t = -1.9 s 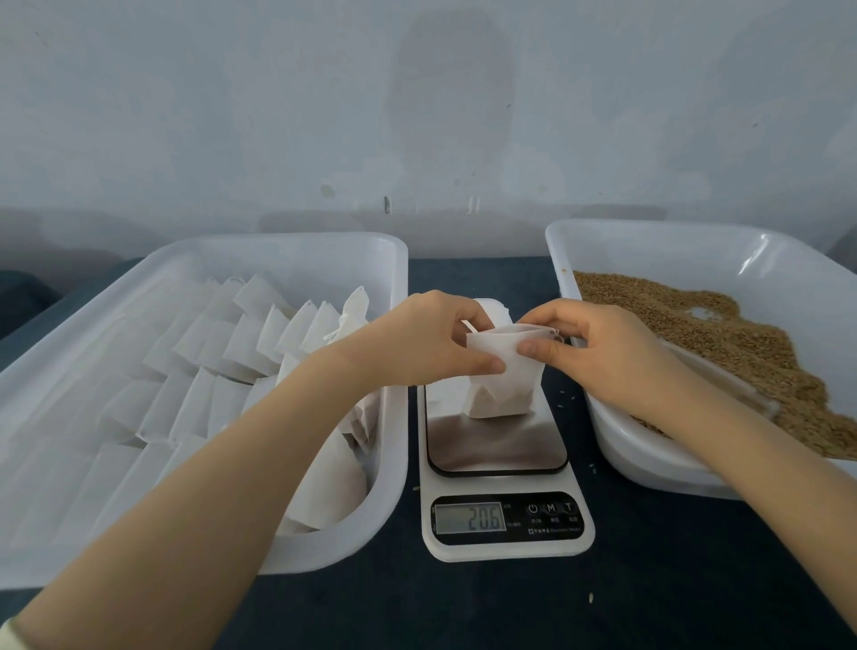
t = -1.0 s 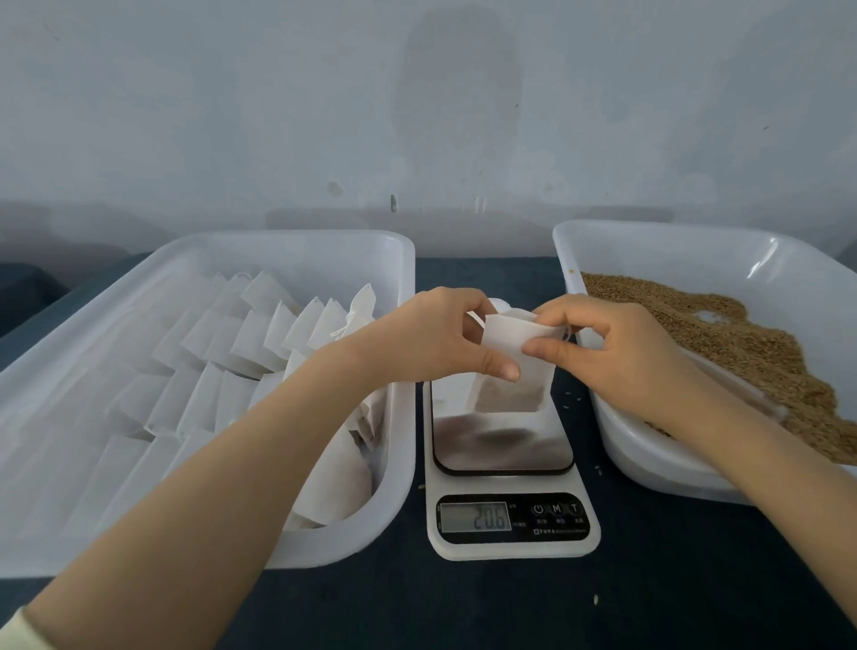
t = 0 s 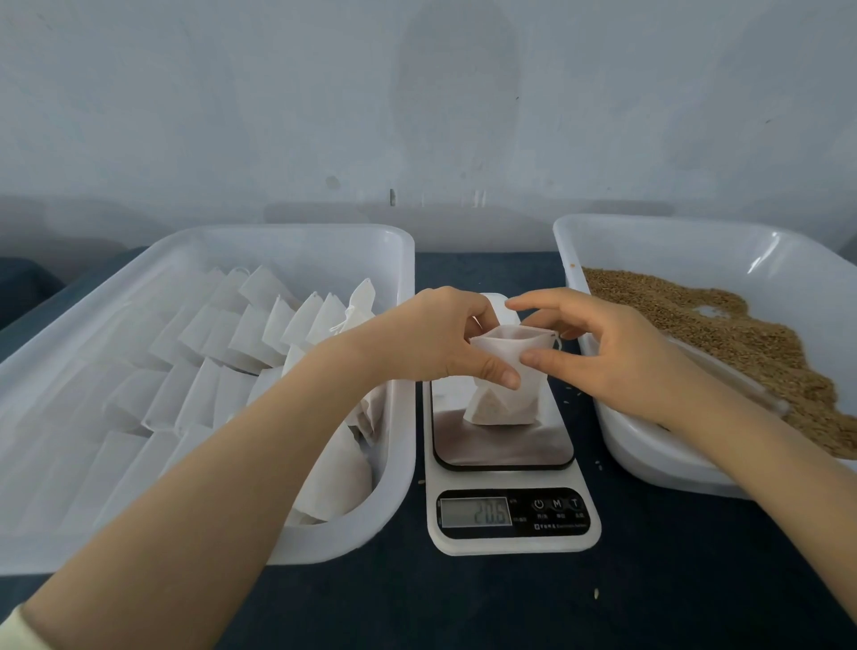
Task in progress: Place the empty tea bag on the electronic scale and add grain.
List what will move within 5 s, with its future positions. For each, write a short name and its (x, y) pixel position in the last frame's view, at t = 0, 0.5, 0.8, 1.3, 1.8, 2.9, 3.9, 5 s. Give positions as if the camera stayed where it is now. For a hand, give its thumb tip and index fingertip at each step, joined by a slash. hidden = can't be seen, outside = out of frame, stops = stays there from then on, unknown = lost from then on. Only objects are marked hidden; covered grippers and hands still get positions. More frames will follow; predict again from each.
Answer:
white drawstring tea bag: (509, 378) (512, 376) (511, 376) (511, 379) (511, 380) (508, 382) (506, 385) (522, 334)
clear plastic scoop: (716, 369) (669, 348) (655, 342) (708, 359) (704, 368) (686, 328) (699, 324) (725, 358)
left hand: (523, 380)/(501, 343) (521, 381)/(500, 345) (525, 383)/(501, 349) (517, 388)/(470, 348) (516, 388)/(467, 349) (526, 387)/(478, 344) (531, 389)/(483, 349) (514, 296)/(524, 296)
right hand: (518, 355)/(506, 304) (563, 298)/(545, 273) (692, 367)/(716, 385) (796, 389)/(818, 379) (801, 404)/(810, 404) outside/(791, 266) (786, 274)/(745, 248) (611, 345)/(607, 286)

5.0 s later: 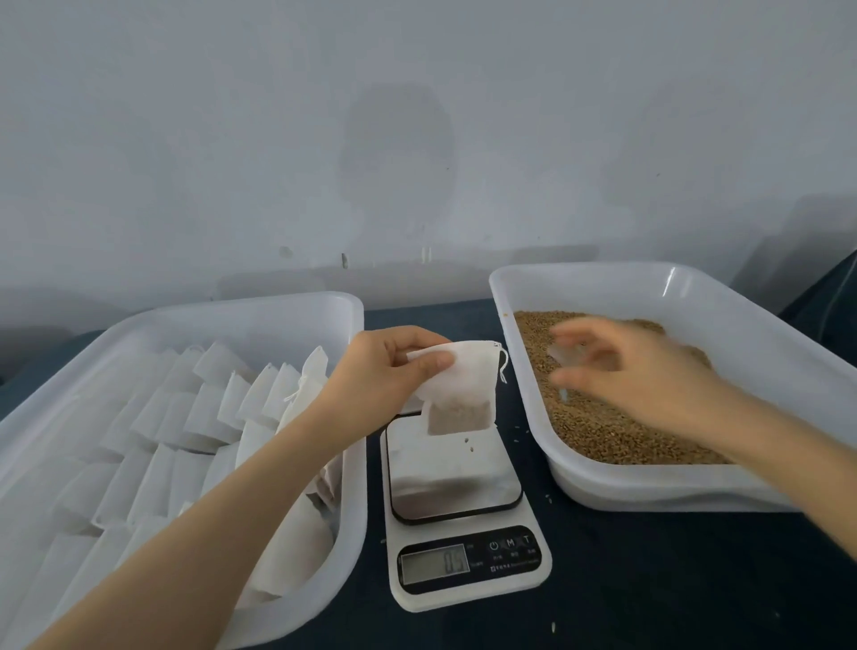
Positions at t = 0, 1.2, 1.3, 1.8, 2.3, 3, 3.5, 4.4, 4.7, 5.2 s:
white drawstring tea bag: (459, 387) (447, 419) (447, 418) (448, 418) (448, 418) (454, 412) (496, 382) (477, 353) (538, 350) (572, 346)
left hand: (448, 354)/(457, 354) (446, 422)/(413, 413) (447, 421)/(414, 411) (446, 419)/(415, 411) (449, 376)/(433, 379) (430, 343)/(427, 363) (422, 336)/(425, 350) (472, 381)/(466, 381) (530, 365)/(514, 372) (556, 357)/(529, 367)
right hand: (531, 391)/(527, 337) (451, 399)/(461, 393) (451, 397)/(461, 392) (453, 397)/(462, 393) (447, 390)/(449, 384) (469, 378)/(487, 395) (502, 355)/(514, 370) (515, 319)/(500, 327) (576, 320)/(564, 316) (617, 328)/(603, 326)

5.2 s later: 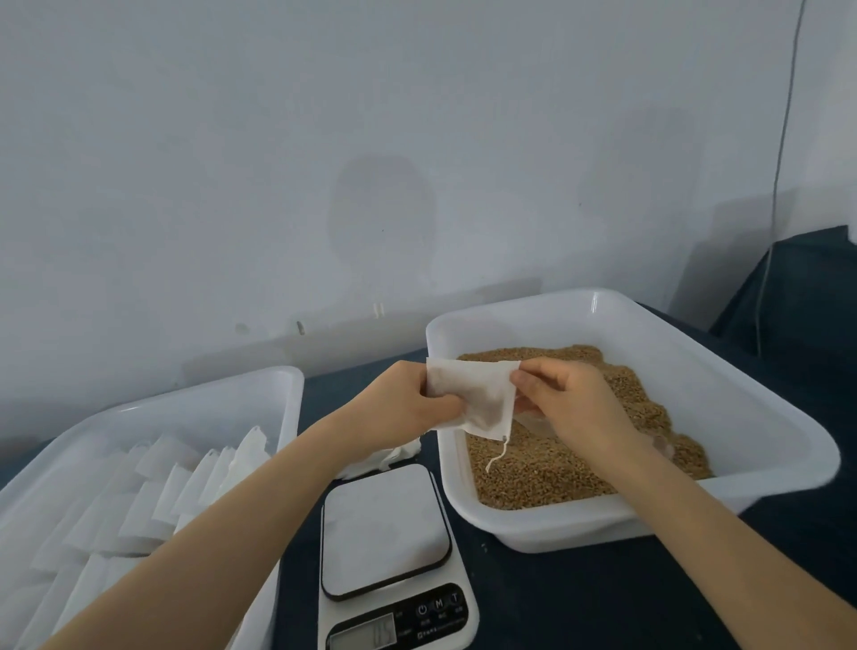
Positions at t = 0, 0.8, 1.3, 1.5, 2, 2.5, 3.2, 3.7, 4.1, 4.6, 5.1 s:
white drawstring tea bag: (474, 395) (488, 399) (488, 404) (491, 408) (491, 414) (478, 398) (420, 363) (287, 415) (304, 493) (313, 508) (322, 504)
left hand: (459, 409)/(436, 423) (497, 415)/(486, 402) (490, 410)/(478, 411) (486, 405)/(475, 409) (495, 418)/(479, 410) (494, 408)/(484, 386) (420, 338)/(429, 342) (340, 371)/(345, 375) (325, 457)/(324, 465) (339, 470)/(329, 476) (335, 470)/(332, 471)
right hand: (514, 372)/(502, 371) (519, 381)/(510, 385) (520, 385)/(508, 386) (524, 384)/(513, 390) (518, 388)/(507, 397) (506, 368)/(497, 377) (497, 344)/(483, 342) (393, 352)/(384, 359) (372, 432)/(374, 442) (385, 448)/(384, 449) (387, 446)/(387, 446)

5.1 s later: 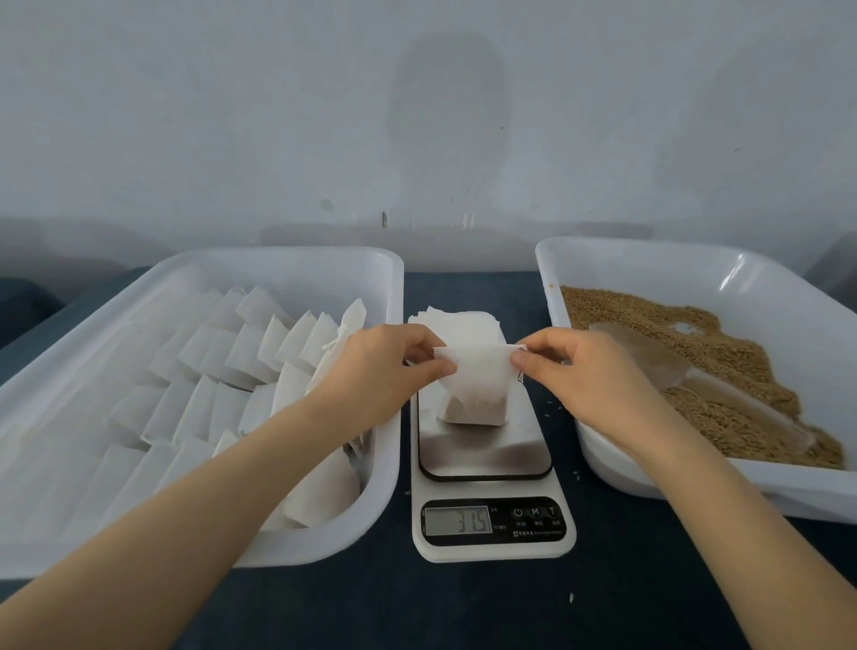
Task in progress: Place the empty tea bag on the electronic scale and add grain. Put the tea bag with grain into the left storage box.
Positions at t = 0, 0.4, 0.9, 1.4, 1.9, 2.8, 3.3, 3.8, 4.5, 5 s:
white drawstring tea bag: (475, 385) (476, 385) (478, 384) (478, 384) (477, 383) (321, 236) (296, 299) (292, 290) stops
white drawstring tea bag: hidden hidden hidden hidden hidden (463, 322) (463, 322) (491, 326) (492, 262) (528, 346)
left hand: (449, 360)/(444, 361) (449, 355)/(444, 362) (456, 360)/(448, 365) (456, 363)/(450, 362) (469, 380)/(459, 356) (310, 221)/(302, 229) (291, 276)/(267, 258) (491, 370)/(472, 362) (460, 267)/(463, 290) (481, 287)/(504, 314)
right hand: (512, 351)/(505, 351) (513, 352)/(505, 354) (512, 351)/(505, 349) (511, 352)/(504, 344) (497, 370)/(495, 365) (530, 332)/(519, 328) (534, 329)/(521, 325) (540, 332)/(519, 331) (534, 301)/(530, 284) (534, 302)/(522, 311)

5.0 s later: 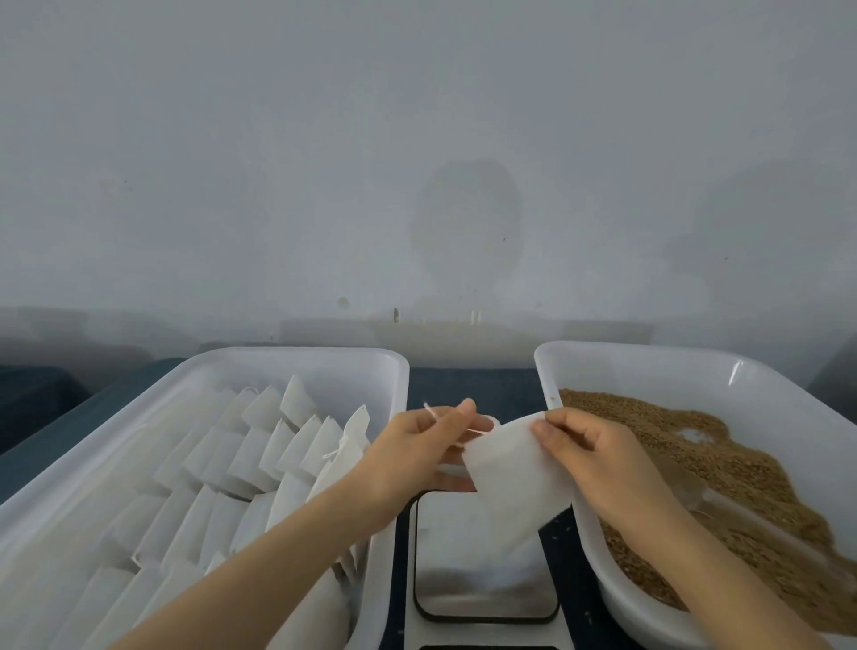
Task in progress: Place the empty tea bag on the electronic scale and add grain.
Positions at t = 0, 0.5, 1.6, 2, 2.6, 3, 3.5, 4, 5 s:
clear plastic scoop: (696, 495) (696, 495) (696, 495) (696, 495) (696, 495) (696, 495) (696, 495) (696, 495) (668, 495)
white drawstring tea bag: (518, 482) (523, 505) (512, 467) (477, 436) (496, 430) (504, 417) (496, 448) (492, 457) (498, 476)
left hand: (477, 408)/(500, 434) (500, 475)/(509, 480) (501, 458)/(497, 472) (492, 442)/(494, 460) (502, 432)/(498, 419) (448, 407)/(452, 403) (529, 490)/(503, 380) (514, 480)/(490, 434) (510, 494)/(502, 449)
right hand: (530, 422)/(519, 431) (513, 440)/(507, 447) (512, 452)/(494, 456) (508, 453)/(503, 445) (515, 438)/(512, 449) (516, 421)/(513, 428) (513, 454)/(505, 472) (517, 428)/(502, 430) (656, 514)/(690, 510)

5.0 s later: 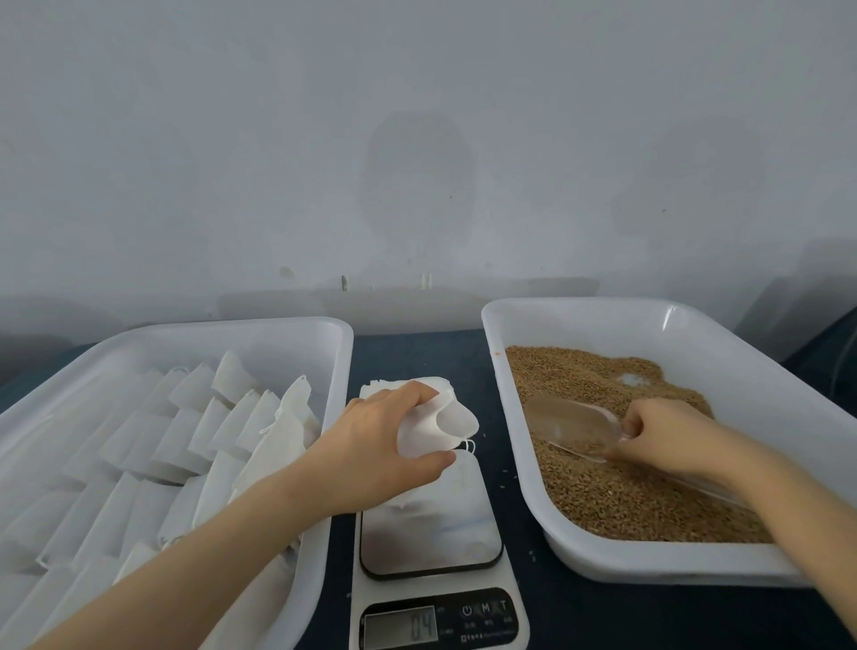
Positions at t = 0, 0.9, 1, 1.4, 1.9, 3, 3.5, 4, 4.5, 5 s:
clear plastic scoop: (605, 436) (609, 430) (611, 423) (603, 381) (556, 407) (516, 388) (472, 387) (543, 309) (623, 369) (632, 392)
white drawstring tea bag: (433, 432) (436, 441) (436, 441) (438, 440) (434, 442) (433, 456) stops
left hand: (453, 449)/(444, 406) (457, 460)/(446, 407) (457, 460)/(447, 406) (460, 459)/(449, 399) (464, 454)/(451, 397) (468, 462)/(444, 413) (461, 457)/(440, 404) stops
right hand: (595, 454)/(625, 448) (607, 421)/(624, 442) (602, 427)/(626, 428) (608, 417)/(626, 383) (580, 445)/(559, 382) (515, 421)/(527, 362) (481, 392)/(513, 343) (551, 344)/(598, 289) (617, 394)/(660, 379) (642, 412)/(664, 416)

